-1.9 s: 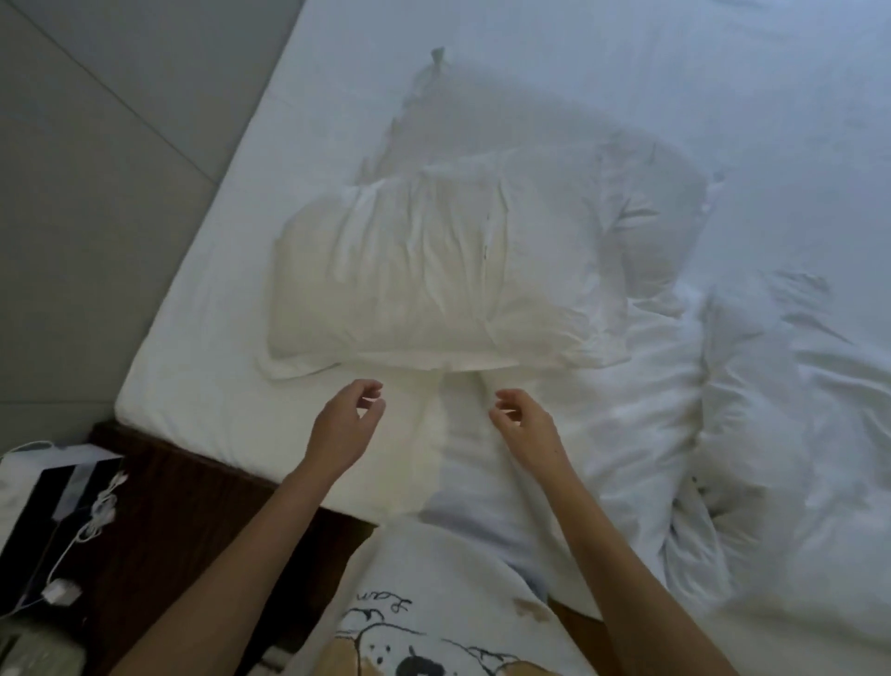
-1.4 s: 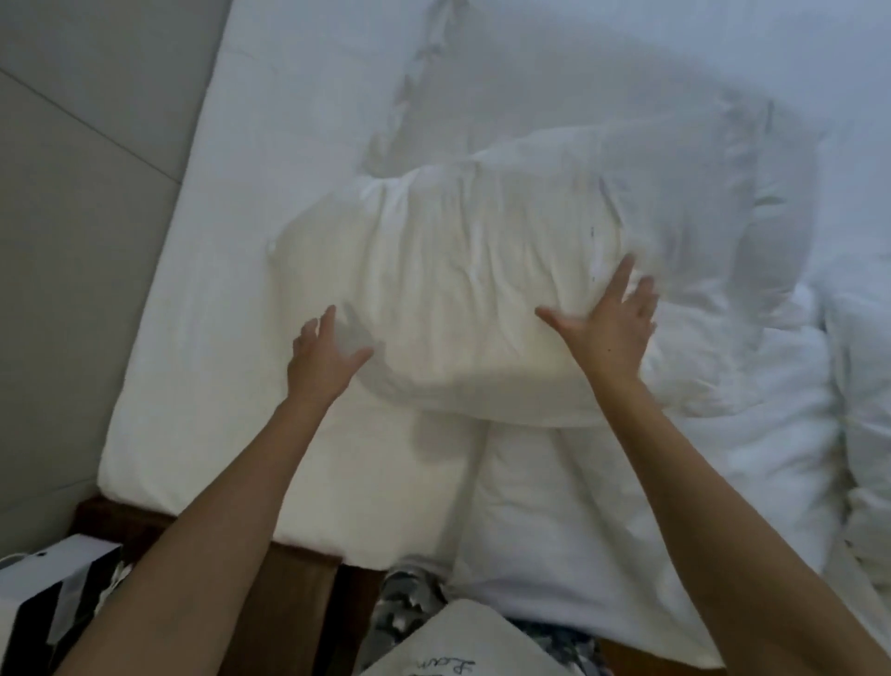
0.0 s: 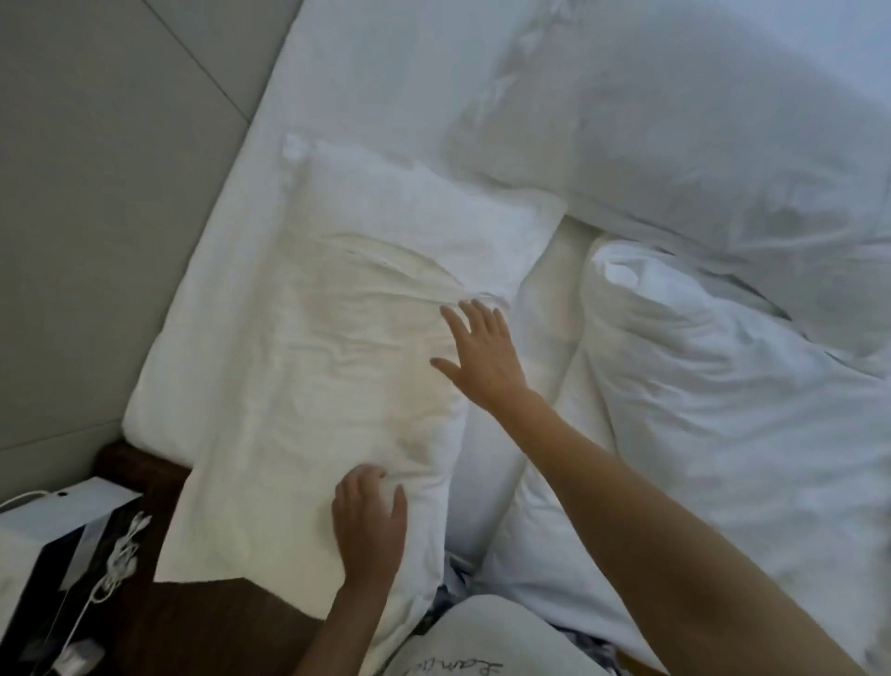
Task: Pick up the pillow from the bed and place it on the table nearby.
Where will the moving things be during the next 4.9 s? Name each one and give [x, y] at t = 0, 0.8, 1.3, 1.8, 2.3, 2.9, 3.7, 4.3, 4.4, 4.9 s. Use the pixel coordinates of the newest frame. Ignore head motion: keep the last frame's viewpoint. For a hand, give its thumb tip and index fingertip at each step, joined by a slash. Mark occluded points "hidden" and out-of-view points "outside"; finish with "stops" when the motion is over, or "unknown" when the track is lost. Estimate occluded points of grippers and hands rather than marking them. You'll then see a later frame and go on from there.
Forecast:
white pillow: [355, 383] [263, 272] [263, 272] [263, 272] [263, 272] [263, 272] [263, 272] hidden hidden hidden
white pillow: [703, 160] [703, 160] [703, 164] [754, 173] [590, 242] [391, 431] [374, 412] [359, 405] [357, 403] [363, 367]
left hand: [394, 493]/[383, 482] [660, 196]/[674, 130] [679, 155]/[654, 141] [784, 143]/[748, 145] [650, 215]/[596, 268] [412, 515]/[399, 504] [314, 390]/[279, 368] [280, 380]/[211, 326] [284, 378]/[216, 320] [309, 356]/[266, 305]
right hand: [434, 359]/[448, 307] [751, 246]/[829, 188] [750, 226]/[759, 217] [871, 209]/[878, 230] [789, 246]/[828, 265] [518, 421]/[532, 380] [446, 419]/[500, 396] [403, 395]/[486, 365] [400, 398]/[480, 364] [393, 363]/[448, 357]

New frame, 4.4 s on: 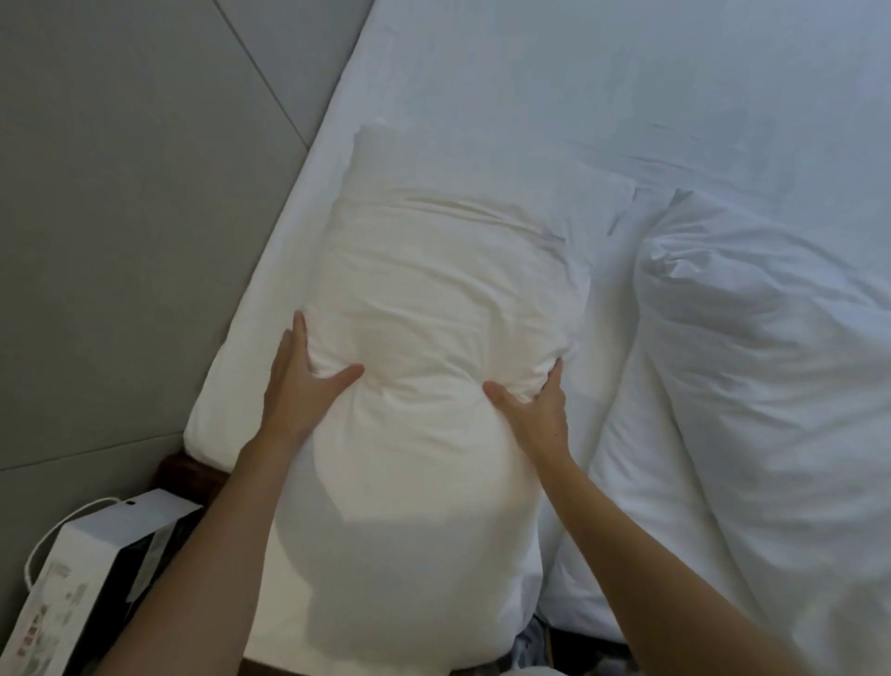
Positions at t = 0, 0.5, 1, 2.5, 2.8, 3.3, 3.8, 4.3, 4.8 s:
white pillow: [432, 390] [425, 362] [432, 377] hidden hidden hidden hidden hidden hidden
left hand: [366, 363]/[296, 312] [377, 351]/[330, 307] [371, 351]/[338, 314] unknown
right hand: [479, 381]/[549, 351] [460, 355]/[507, 353] [487, 360]/[536, 349] unknown

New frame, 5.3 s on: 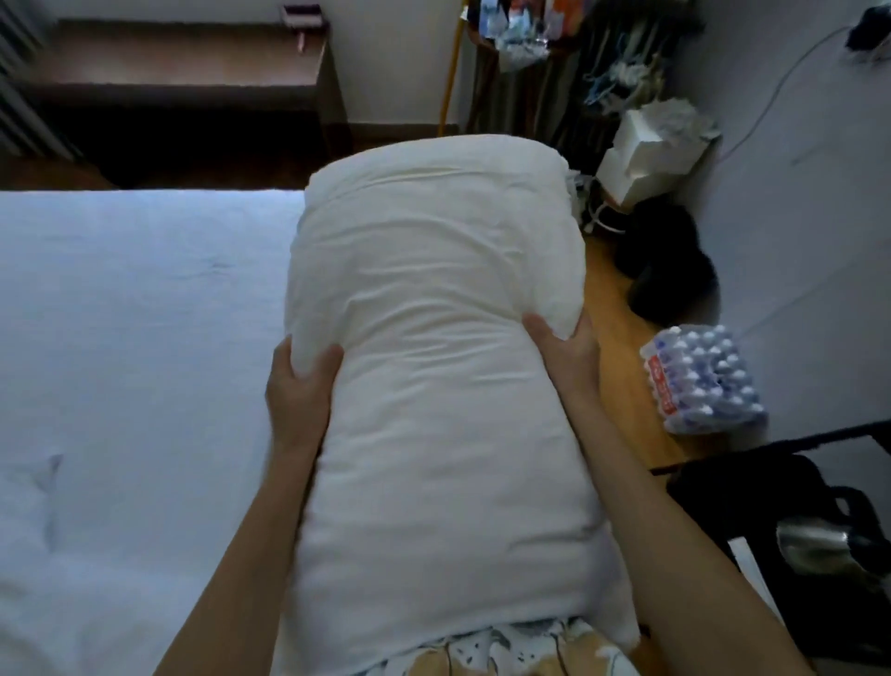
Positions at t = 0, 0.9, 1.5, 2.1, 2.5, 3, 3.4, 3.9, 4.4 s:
white pillow: [443, 383] [393, 94] [337, 13] outside [129, 0] outside outside outside outside
left hand: [335, 350]/[305, 338] [330, 56]/[316, 55] outside outside outside outside outside outside outside
right hand: [526, 318]/[548, 306] [444, 43]/[465, 47] outside outside outside outside outside outside outside

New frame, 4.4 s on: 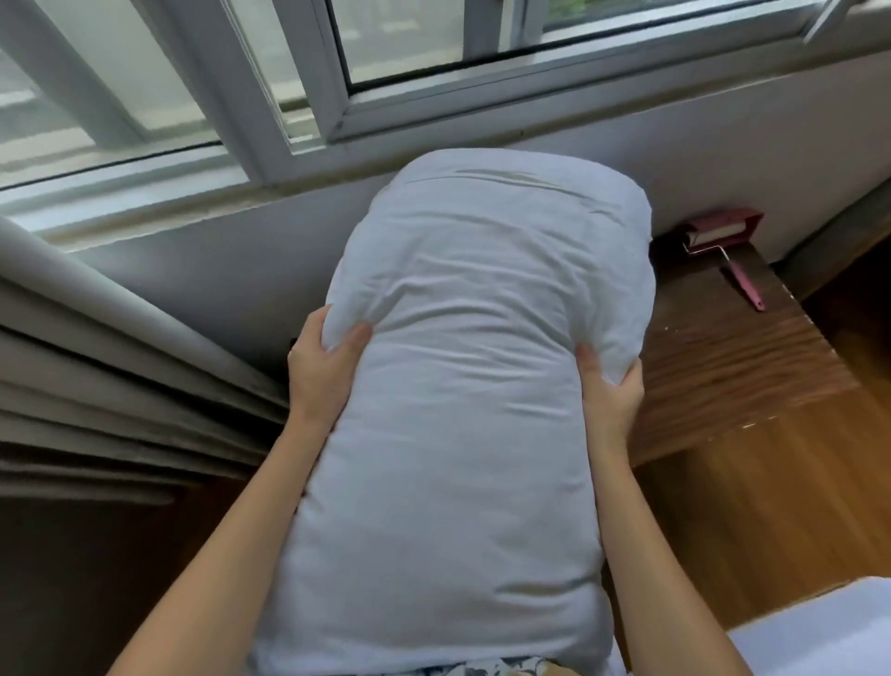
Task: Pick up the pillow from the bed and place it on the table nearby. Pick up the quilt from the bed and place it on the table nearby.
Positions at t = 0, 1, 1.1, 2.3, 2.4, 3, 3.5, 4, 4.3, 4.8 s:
white pillow: [471, 397] [339, 473] [339, 473] hidden hidden hidden hidden hidden hidden hidden
left hand: [362, 321]/[346, 305] [431, 463]/[435, 424] [449, 493]/[454, 459] outside outside outside outside outside unknown
right hand: [582, 346]/[611, 342] [427, 514]/[464, 482] [466, 537]/[498, 506] outside outside outside outside outside unknown

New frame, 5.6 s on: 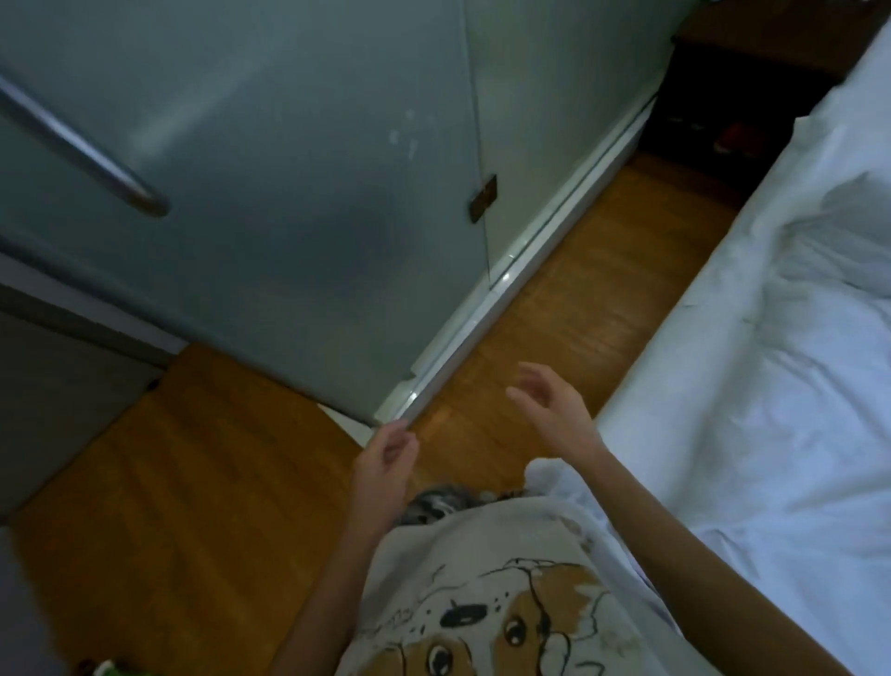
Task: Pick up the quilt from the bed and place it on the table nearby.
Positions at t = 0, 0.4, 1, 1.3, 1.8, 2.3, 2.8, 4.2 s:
white quilt: [787, 404] [787, 404] [787, 404] [787, 404] [787, 404] [865, 402] outside outside
left hand: [413, 441]/[416, 425] [526, 235]/[531, 228] [752, 240]/[767, 244] [851, 289]/[859, 297] [853, 384]/[866, 405] [800, 427]/[817, 450] outside outside
right hand: [508, 393]/[513, 369] [608, 270]/[625, 266] [767, 321]/[780, 342] [835, 369]/[835, 392] [766, 458]/[732, 483] [745, 521]/[684, 546] outside/[886, 422] outside

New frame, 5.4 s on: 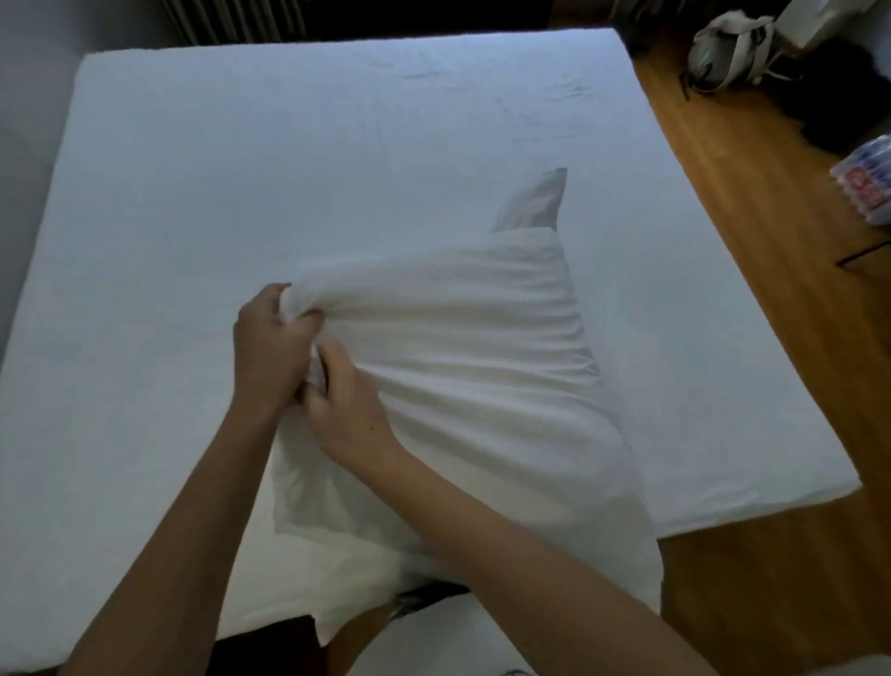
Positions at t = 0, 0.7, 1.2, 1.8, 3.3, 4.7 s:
white quilt: [466, 404] [453, 398] [448, 354] [445, 373] outside outside
left hand: [315, 314]/[315, 302] [339, 399]/[324, 390] [368, 393]/[323, 407] [368, 390]/[343, 399] outside outside
right hand: [305, 377]/[306, 373] [454, 381]/[467, 341] [504, 335]/[558, 305] [497, 339]/[537, 324] outside outside

